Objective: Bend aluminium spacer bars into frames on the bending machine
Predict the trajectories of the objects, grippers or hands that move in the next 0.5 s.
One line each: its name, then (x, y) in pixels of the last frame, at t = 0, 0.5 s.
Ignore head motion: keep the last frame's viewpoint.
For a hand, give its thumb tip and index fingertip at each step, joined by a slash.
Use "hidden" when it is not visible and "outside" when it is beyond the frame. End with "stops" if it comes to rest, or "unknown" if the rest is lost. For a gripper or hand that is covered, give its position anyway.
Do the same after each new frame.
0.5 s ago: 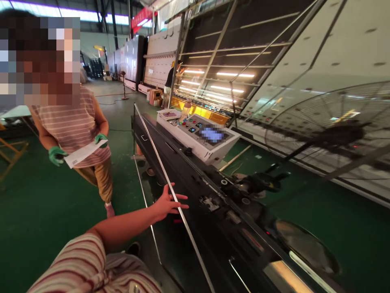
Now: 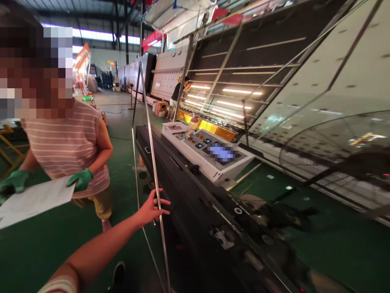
bent aluminium spacer frame: (148, 179) (118, 115)
left hand: (167, 214)/(163, 192) (116, 138)/(118, 138)

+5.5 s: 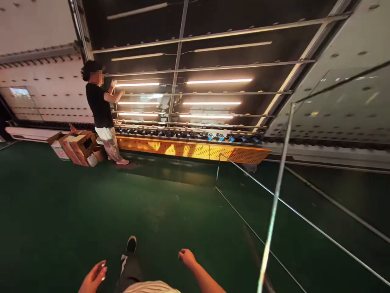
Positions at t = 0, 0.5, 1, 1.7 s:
left hand: (105, 267)/(107, 265) (146, 132)/(145, 135) (173, 114)/(172, 116) (180, 95)/(179, 97)

